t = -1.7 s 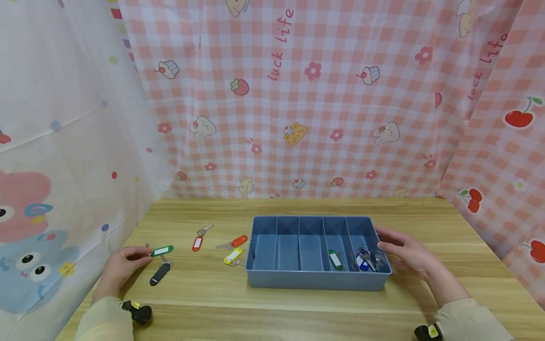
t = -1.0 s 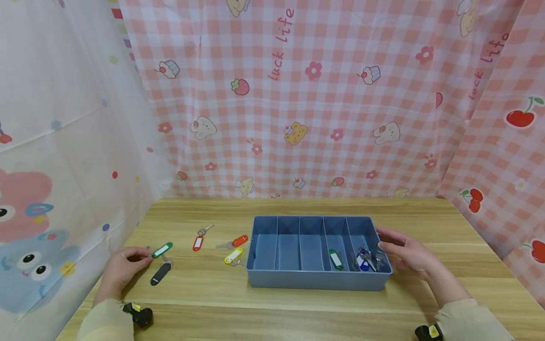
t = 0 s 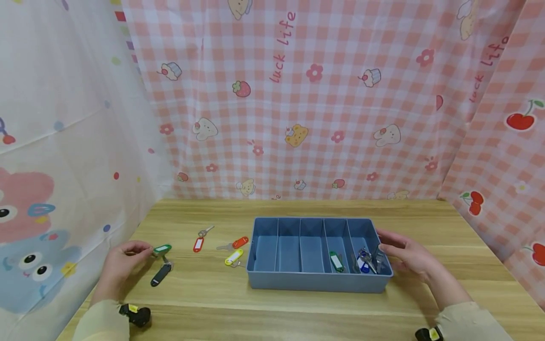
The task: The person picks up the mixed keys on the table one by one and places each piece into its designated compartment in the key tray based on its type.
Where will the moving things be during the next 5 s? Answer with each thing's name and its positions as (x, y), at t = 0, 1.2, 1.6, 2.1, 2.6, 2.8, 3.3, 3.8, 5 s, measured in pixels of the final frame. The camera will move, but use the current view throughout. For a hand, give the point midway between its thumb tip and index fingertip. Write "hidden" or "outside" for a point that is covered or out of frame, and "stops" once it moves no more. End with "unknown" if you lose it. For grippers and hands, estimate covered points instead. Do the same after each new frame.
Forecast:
key with green tag: (162, 250) (174, 243) (182, 238) (197, 234) (214, 230) (223, 229) (243, 226) (269, 227) (321, 233)
left hand: (157, 245) (172, 229) (181, 225) (195, 221) (212, 217) (220, 215) (242, 212) (267, 213) (318, 218)

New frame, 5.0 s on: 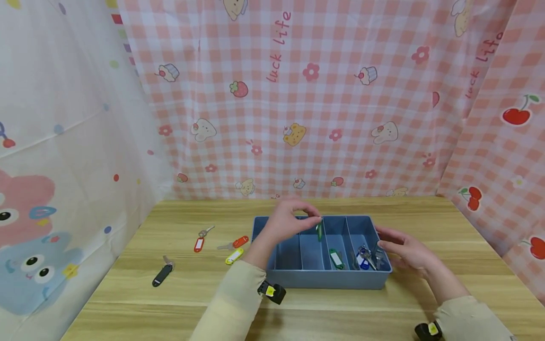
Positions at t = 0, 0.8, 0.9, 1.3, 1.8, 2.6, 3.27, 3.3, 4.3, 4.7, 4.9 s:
key with green tag: (319, 231) (336, 234) (338, 233) (338, 232) (337, 238) (337, 247) stops
left hand: (317, 216) (336, 219) (337, 218) (337, 217) (336, 217) (339, 213) (336, 219) (336, 219) (304, 222) (285, 221) (275, 221)

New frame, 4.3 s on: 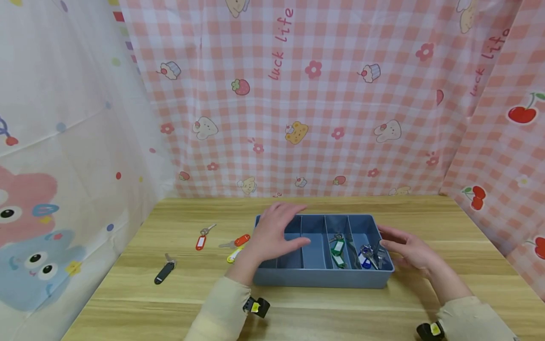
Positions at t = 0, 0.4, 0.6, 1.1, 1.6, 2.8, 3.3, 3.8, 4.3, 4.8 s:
left hand: (306, 221) (286, 220) (277, 220) (258, 221) (244, 227) (234, 248) (234, 250) (234, 253) (233, 255) (231, 257)

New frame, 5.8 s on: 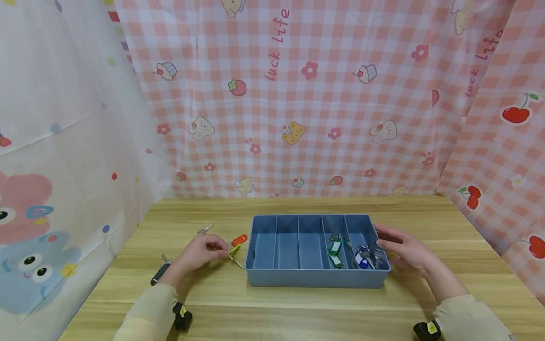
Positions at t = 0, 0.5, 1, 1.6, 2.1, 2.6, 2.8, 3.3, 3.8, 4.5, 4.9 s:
key with yellow tag: (233, 253) (231, 253) (226, 245) (223, 234) (229, 228) (241, 224) (246, 222) (261, 221) (278, 217) (302, 218) (311, 222)
left hand: (229, 249) (229, 244) (225, 235) (223, 223) (228, 216) (238, 212) (244, 211) (259, 208) (276, 203) (300, 205) (309, 209)

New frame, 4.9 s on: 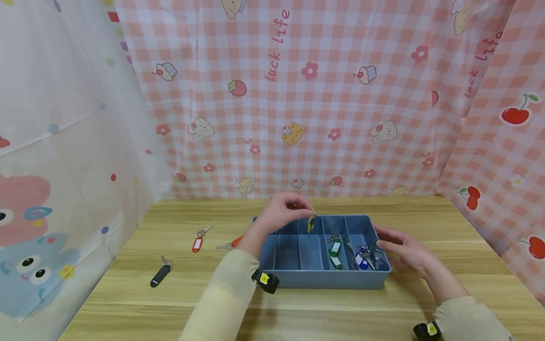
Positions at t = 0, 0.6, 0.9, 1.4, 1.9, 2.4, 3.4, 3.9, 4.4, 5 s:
key with yellow tag: (312, 223) (313, 230) (313, 232) (311, 237) (310, 252) stops
left hand: (309, 210) (313, 217) (312, 220) (311, 225) (311, 221) (309, 219) (291, 221) (275, 216) (258, 214) (245, 217)

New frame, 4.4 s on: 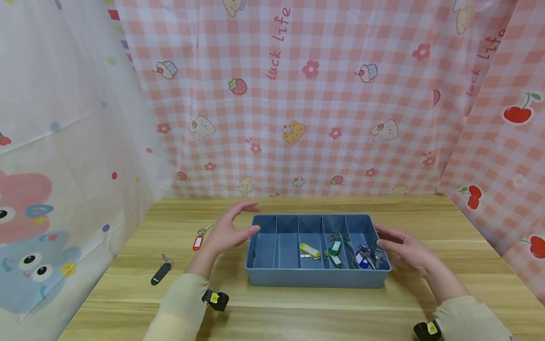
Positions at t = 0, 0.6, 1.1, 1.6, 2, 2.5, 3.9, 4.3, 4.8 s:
left hand: (259, 213) (246, 216) (238, 220) (237, 226) (238, 231) (238, 235) stops

